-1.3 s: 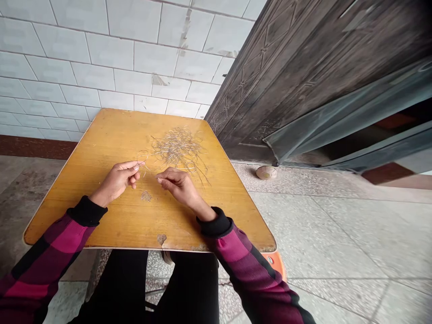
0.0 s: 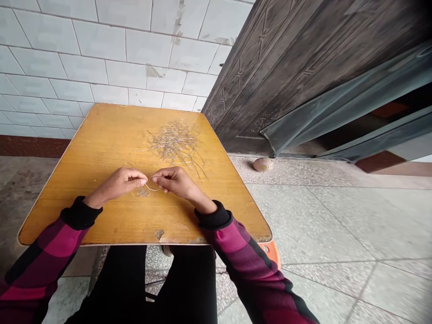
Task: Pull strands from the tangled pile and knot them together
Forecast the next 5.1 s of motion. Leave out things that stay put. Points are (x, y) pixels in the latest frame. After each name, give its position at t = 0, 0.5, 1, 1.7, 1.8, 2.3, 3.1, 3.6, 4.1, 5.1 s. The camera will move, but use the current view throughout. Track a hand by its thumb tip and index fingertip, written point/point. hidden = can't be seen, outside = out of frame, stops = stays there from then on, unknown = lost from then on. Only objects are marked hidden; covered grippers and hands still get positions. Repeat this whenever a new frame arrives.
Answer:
long thin pale strand: (151, 188) (147, 175) (160, 196) (150, 172) (148, 169) (148, 167) (149, 176) (148, 177) (145, 176) (135, 171)
left hand: (146, 183)/(148, 185) (144, 171)/(144, 173) (149, 178)/(149, 168) (144, 172)/(142, 174) (144, 173)/(141, 175) (149, 182)/(147, 183) (148, 176)/(142, 185) (148, 178)/(143, 185) (142, 171)/(139, 178) (118, 152)/(117, 158)
right hand: (152, 180)/(151, 183) (160, 163)/(159, 164) (153, 182)/(154, 186) (156, 171)/(152, 173) (156, 172)/(153, 173) (154, 178)/(150, 180) (151, 178)/(149, 179) (151, 179)/(149, 180) (149, 179)/(151, 183) (142, 189)/(143, 192)

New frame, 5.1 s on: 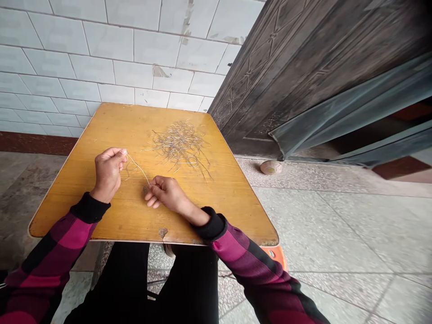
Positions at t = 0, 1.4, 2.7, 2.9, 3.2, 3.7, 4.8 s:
long thin pale strand: (140, 169) (137, 175) (153, 185) (152, 185) (153, 185) (154, 185) (160, 184)
left hand: (125, 151)/(123, 156) (124, 150)/(123, 154) (152, 167)/(149, 175) (151, 166)/(150, 174) (152, 167)/(151, 174) (149, 164)/(146, 170) (148, 167)/(146, 170)
right hand: (147, 187)/(148, 191) (145, 193)/(146, 196) (151, 176)/(152, 178) (151, 174)/(152, 177) (152, 173)/(152, 178) (155, 171)/(155, 174) (158, 169)/(157, 171)

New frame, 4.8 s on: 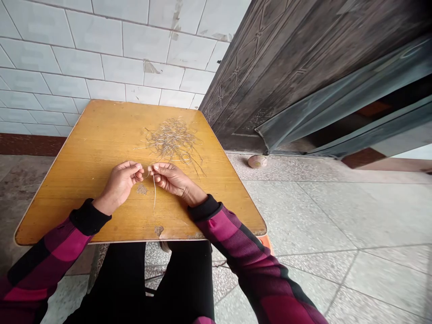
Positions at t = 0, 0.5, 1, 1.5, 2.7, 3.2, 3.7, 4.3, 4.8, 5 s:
long thin pale strand: (154, 183) (152, 185) (148, 185) (150, 185) (150, 185) (148, 182) (150, 182) (150, 183) (158, 181) (164, 190)
left hand: (142, 166)/(140, 169) (144, 167)/(142, 171) (144, 167)/(142, 172) (144, 166)/(142, 170) (145, 166)/(142, 172) (140, 163)/(138, 169) (142, 165)/(141, 172) (141, 164)/(141, 169) (144, 172)/(150, 165) (145, 173)/(152, 173)
right hand: (152, 167)/(151, 169) (150, 171)/(146, 171) (152, 176)/(146, 178) (148, 174)/(146, 173) (149, 175)/(150, 176) (151, 169)/(148, 171) (148, 169)/(151, 173) (151, 174)/(148, 172) (156, 178)/(155, 178) (154, 180)/(153, 181)

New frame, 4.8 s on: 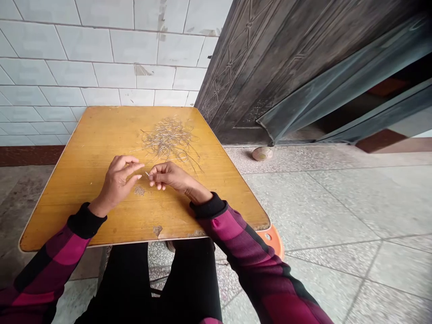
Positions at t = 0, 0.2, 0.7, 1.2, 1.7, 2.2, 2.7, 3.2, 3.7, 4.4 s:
long thin pale strand: (153, 182) (159, 190) (154, 189) (153, 188) (154, 191) (155, 193) (156, 188) (154, 188) (146, 182) (142, 182)
left hand: (139, 174)/(144, 167) (139, 175)/(146, 175) (142, 178)/(144, 182) (143, 181)/(145, 185) (143, 182)/(147, 187) (142, 182)/(146, 187) (142, 179)/(142, 183) (140, 180)/(140, 186) (139, 178)/(138, 184) (139, 180)/(136, 187)
right hand: (150, 179)/(149, 179) (148, 181)/(148, 182) (146, 183)/(147, 185) (147, 187)/(149, 185) (150, 188)/(148, 187) (149, 189)/(148, 187) (149, 183)/(149, 182) (147, 187)/(147, 183) (146, 185)/(146, 182) (145, 180)/(148, 184)

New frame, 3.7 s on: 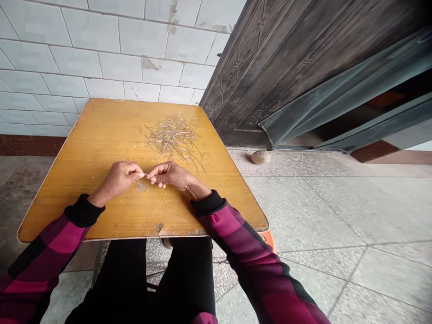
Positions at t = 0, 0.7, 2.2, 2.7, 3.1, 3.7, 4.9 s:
long thin pale strand: (150, 178) (145, 178) (154, 185) (157, 183) (174, 176) (192, 178) (180, 179)
left hand: (143, 174)/(141, 179) (142, 175)/(139, 183) (149, 175)/(149, 179) (149, 176)/(148, 174) (149, 175)/(148, 176) (150, 177)/(148, 177) (120, 167)/(121, 172)
right hand: (150, 181)/(149, 179) (148, 176)/(151, 181) (151, 182)/(151, 180) (157, 175)/(155, 179) (180, 173)/(179, 177) (198, 174)/(196, 180) (166, 158)/(165, 162)

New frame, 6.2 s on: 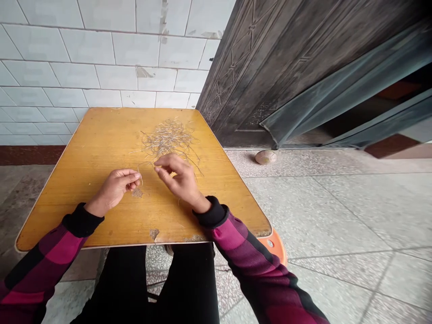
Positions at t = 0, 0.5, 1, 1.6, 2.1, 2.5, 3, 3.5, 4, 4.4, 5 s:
long thin pale strand: (159, 173) (145, 176) (145, 175) (144, 177) (144, 176) (142, 177) (138, 173) (135, 170) (150, 170) (144, 179) (152, 203)
curly thin pale strand: (140, 176) (141, 181) (135, 176) (138, 182) (138, 177) (134, 174) (127, 169) (120, 167) (120, 167) (139, 179) (138, 179)
left hand: (141, 175)/(139, 181) (144, 177)/(143, 180) (142, 178)/(140, 167) (140, 176)/(137, 186) (141, 178)/(142, 181) (137, 176)/(138, 185) (128, 167)/(127, 176) (120, 162)/(119, 171) (118, 162)/(118, 170) (139, 176)/(138, 186) (140, 173)/(137, 183)
right hand: (155, 168)/(153, 168) (150, 178)/(148, 180) (147, 179)/(147, 176) (148, 179)/(146, 179) (148, 179)/(150, 181) (148, 181)/(150, 183) (151, 180)/(151, 183) (151, 180)/(151, 183) (166, 161)/(164, 164) (145, 183)/(145, 184) (145, 182)/(146, 189)

